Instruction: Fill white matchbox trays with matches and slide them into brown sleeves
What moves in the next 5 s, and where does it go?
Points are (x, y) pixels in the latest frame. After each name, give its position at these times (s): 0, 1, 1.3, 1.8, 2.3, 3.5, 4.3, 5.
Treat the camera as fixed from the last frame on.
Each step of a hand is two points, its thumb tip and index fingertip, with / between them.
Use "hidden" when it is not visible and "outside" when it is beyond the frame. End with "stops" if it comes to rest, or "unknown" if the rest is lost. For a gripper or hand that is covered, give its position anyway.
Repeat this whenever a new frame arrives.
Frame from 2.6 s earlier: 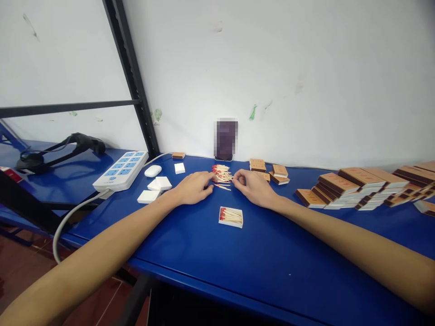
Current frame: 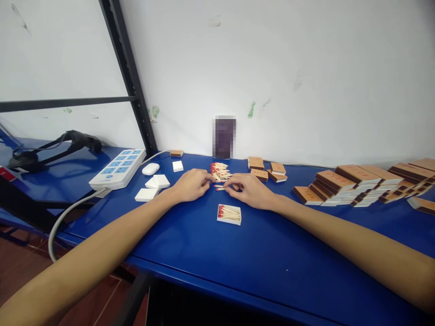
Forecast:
small bunch of red-tipped matches: (221, 187) (221, 188) (221, 187) (220, 188) (223, 190) (223, 191) (226, 210) hidden
left hand: (208, 183)/(215, 183) (208, 184)/(216, 184) (208, 185)/(215, 186) (211, 184)/(217, 185) (222, 189)/(217, 191) (223, 192)/(217, 195) (217, 208)/(213, 211) (221, 213)/(216, 210)
right hand: (227, 189)/(225, 191) (226, 189)/(218, 182) (225, 189)/(218, 181) (226, 188)/(223, 188) (225, 189)/(226, 192) (227, 195)/(232, 198) (239, 217)/(249, 219) (236, 221)/(233, 211)

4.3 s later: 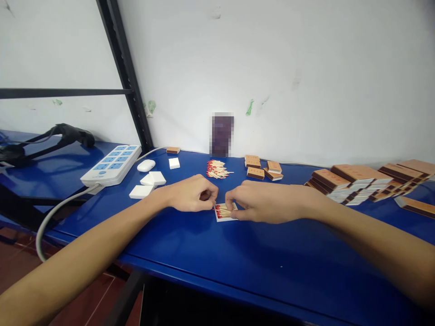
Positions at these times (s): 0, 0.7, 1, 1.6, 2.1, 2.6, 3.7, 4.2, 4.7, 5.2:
white matchbox tray with matches: (226, 213) (225, 213) (224, 211) (227, 210) (227, 211) (226, 207) (224, 196) (229, 192) (229, 192) (225, 192)
brown matchbox sleeve: (274, 167) (274, 167) (274, 167) (271, 163) (270, 161) (253, 206) (244, 195) (247, 193) (247, 191) (239, 193)
left hand: (213, 205)/(209, 209) (217, 211)/(212, 207) (223, 204)/(213, 203) (231, 205)/(217, 201) (224, 207)/(227, 204) (227, 216)/(224, 203) (227, 205)/(230, 191) (225, 199)/(235, 194) (226, 199)/(234, 190) (229, 206)/(236, 184)
right hand: (235, 215)/(245, 217) (232, 219)/(229, 209) (228, 217)/(226, 205) (262, 168)/(262, 168) (263, 166)/(259, 158) (272, 216)/(238, 199) (246, 208)/(240, 194) (252, 205)/(245, 192) (249, 203)/(243, 190) (244, 206)/(239, 192)

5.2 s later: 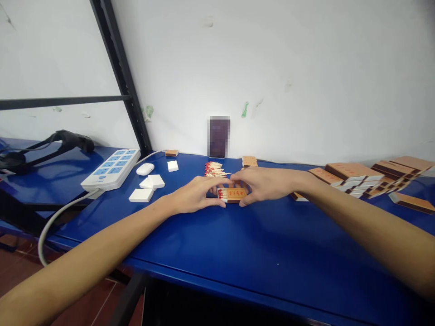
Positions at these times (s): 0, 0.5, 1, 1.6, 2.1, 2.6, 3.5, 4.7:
brown matchbox sleeve: (237, 194) (230, 193) (287, 171) (304, 185) (301, 188) stops
empty white matchbox tray: (157, 180) (157, 180) (157, 180) (157, 180) (157, 180) (157, 180) (155, 179) (215, 206)
left hand: (227, 207)/(234, 186) (230, 209)/(229, 187) (220, 194)/(204, 200) (220, 195)/(205, 202) (221, 196)/(205, 201) (219, 194)/(205, 201) (166, 186)/(168, 174) (218, 195)/(215, 196)
right hand: (242, 206)/(237, 194) (235, 203)/(227, 191) (290, 181)/(280, 169) (289, 188)/(306, 184) unknown

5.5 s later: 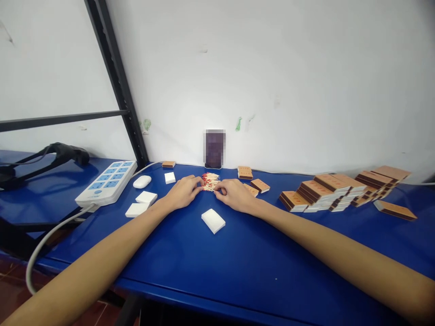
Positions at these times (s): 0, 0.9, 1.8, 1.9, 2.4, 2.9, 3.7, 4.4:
small bunch of red-tipped matches: hidden (210, 195) (217, 203) (214, 205) stops
left hand: (203, 187)/(204, 187) (204, 191)/(207, 191) (211, 202)/(210, 205) (208, 197)/(207, 201) (206, 206)/(206, 202) (210, 207)/(204, 209) (202, 199)/(210, 199) (202, 195)/(205, 193)
right hand: (218, 192)/(217, 196) (218, 193)/(217, 196) (225, 184)/(220, 183) (222, 187)/(217, 186) (222, 195)/(211, 194) (221, 199)/(220, 202) (219, 202)/(217, 204) (217, 202)/(213, 202)

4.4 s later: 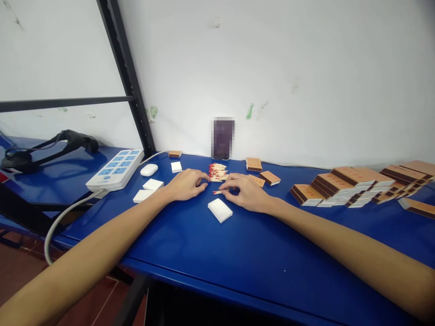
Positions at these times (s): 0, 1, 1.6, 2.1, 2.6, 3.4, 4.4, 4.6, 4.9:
left hand: (207, 184)/(211, 183) (206, 186)/(211, 184) (207, 186)/(212, 183) (209, 188)/(213, 187) (211, 190)/(215, 192) (211, 191)/(217, 191) (203, 184)/(211, 179) stops

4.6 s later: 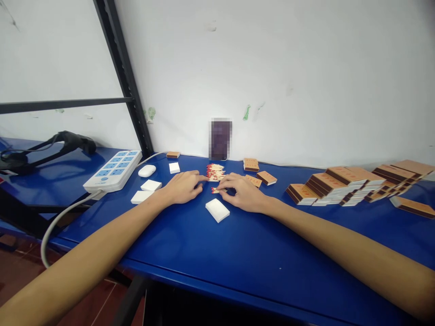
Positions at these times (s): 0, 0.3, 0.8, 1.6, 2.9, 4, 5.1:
left hand: (201, 185)/(209, 180) (201, 186)/(209, 180) (201, 186)/(209, 181) (207, 190)/(211, 192) (217, 192)/(219, 189) (217, 194)/(220, 191) (216, 192)/(220, 193)
right hand: (221, 192)/(214, 193) (220, 192)/(214, 192) (219, 192)/(215, 195) (219, 192)/(215, 194) (229, 183)/(220, 182) (230, 182)/(225, 185) (229, 182)/(226, 185)

